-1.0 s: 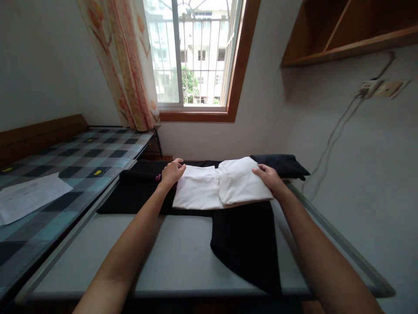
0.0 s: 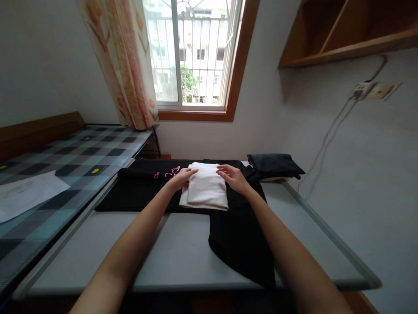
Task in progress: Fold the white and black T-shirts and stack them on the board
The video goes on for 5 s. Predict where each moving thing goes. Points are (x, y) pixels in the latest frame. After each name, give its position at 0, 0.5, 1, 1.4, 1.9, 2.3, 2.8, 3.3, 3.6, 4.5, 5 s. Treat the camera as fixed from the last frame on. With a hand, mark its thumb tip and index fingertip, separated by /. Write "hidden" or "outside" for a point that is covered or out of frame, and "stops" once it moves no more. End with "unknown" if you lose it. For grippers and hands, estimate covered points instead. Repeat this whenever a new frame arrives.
white T-shirt: (206, 186) (202, 186) (201, 185) (201, 185) (203, 185) (201, 182) (197, 190) stops
left hand: (199, 168)/(200, 172) (194, 177)/(192, 173) (193, 180)/(189, 172) (188, 177)/(185, 173) (194, 177)/(194, 168) (194, 171)/(198, 162) (193, 175)/(196, 169) (194, 177)/(198, 175) (206, 182)/(204, 173) (186, 179)/(186, 181) (201, 172)/(195, 177)
right hand: (218, 172)/(215, 168) (211, 190)/(209, 178) (207, 196)/(204, 184) (210, 190)/(206, 182) (221, 179)/(220, 174) (225, 177)/(227, 169) (241, 170)/(230, 170) (226, 183)/(224, 176) (225, 181)/(225, 178) (224, 182)/(224, 180) (226, 182)/(226, 178)

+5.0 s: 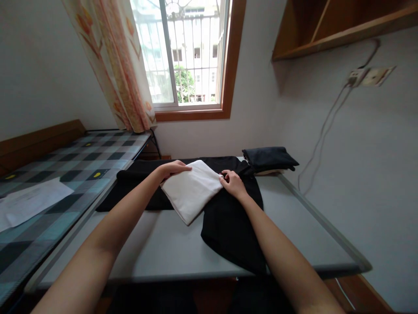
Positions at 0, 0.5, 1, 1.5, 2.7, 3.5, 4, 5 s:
white T-shirt: (192, 189) (196, 171) (194, 175) (193, 175) (193, 175) (193, 174) (211, 158) (268, 154)
left hand: (194, 170)/(189, 174) (202, 178)/(201, 176) (183, 191)/(188, 186) (180, 189)/(182, 191) (185, 193)/(190, 187) (182, 186)/(188, 184) (175, 181)/(177, 179) (177, 186)/(179, 183)
right hand: (221, 178)/(221, 173) (232, 169)/(231, 163) (216, 183)/(212, 178) (217, 183)/(216, 183) (203, 192)/(201, 178) (195, 182)/(186, 177) (218, 153)/(215, 151) (278, 163)/(269, 157)

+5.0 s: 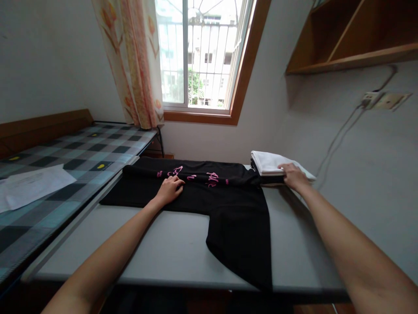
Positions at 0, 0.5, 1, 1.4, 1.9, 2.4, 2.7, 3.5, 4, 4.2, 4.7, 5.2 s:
black T-shirt with pink lettering: (202, 192) (202, 192) (202, 192) (204, 193) (201, 192) (196, 201) (195, 203) (195, 177) (196, 167) (196, 164) (195, 166) (196, 177)
left hand: (182, 187)/(185, 185) (183, 186)/(185, 185) (182, 186)/(185, 185) (180, 182)/(180, 176) (177, 182)/(170, 168) (165, 197)/(160, 181) (160, 197)/(154, 182) unknown
right hand: (287, 175)/(277, 169) (282, 173)/(274, 165) (254, 180)/(250, 171) (229, 186)/(229, 179) (228, 192)/(229, 180) (225, 201)/(229, 186) (222, 201)/(227, 186) unknown

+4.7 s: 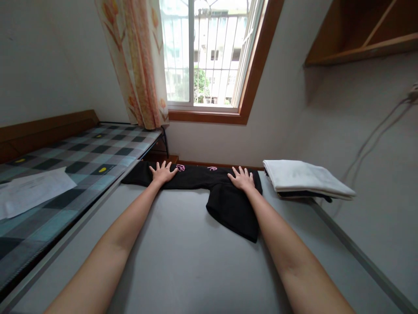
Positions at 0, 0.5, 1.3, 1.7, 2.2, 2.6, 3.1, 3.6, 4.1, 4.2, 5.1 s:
black T-shirt with pink lettering: (201, 177) (201, 185) (199, 193) stops
left hand: (178, 169)/(171, 163) (174, 179)/(167, 171) (146, 183)/(139, 177) (146, 186)/(130, 176) (144, 186)/(138, 177) (147, 187)/(139, 179) (157, 191)/(154, 181) unknown

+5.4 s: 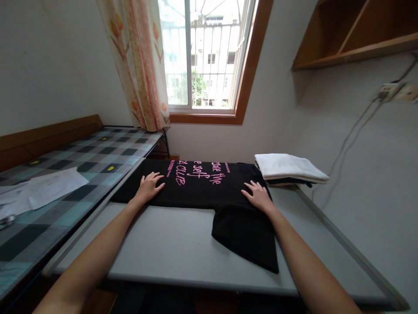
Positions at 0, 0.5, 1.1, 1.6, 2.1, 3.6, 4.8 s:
left hand: (165, 183)/(165, 177) (211, 221)/(229, 225) (212, 184)/(210, 174) (213, 191)/(213, 184) (221, 203)/(222, 197) (221, 198)/(222, 197) (207, 187)/(206, 183)
right hand: (243, 190)/(244, 183) (256, 180)/(252, 180) (271, 173)/(264, 176) (257, 190)/(256, 189) (257, 189)/(257, 187) (254, 187)/(256, 193) (234, 193)/(234, 186)

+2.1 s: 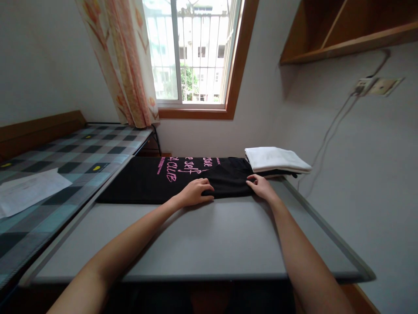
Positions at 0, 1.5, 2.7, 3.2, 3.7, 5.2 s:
left hand: (212, 197)/(213, 191) (212, 192)/(213, 192) (198, 183)/(197, 179) (201, 184)/(202, 182) (199, 183)/(200, 181) (210, 195)/(211, 183)
right hand: (247, 182)/(247, 180) (244, 181)/(246, 186) (225, 187)/(226, 180) (220, 175)/(219, 172) (223, 174)/(221, 166) (231, 182)/(232, 176)

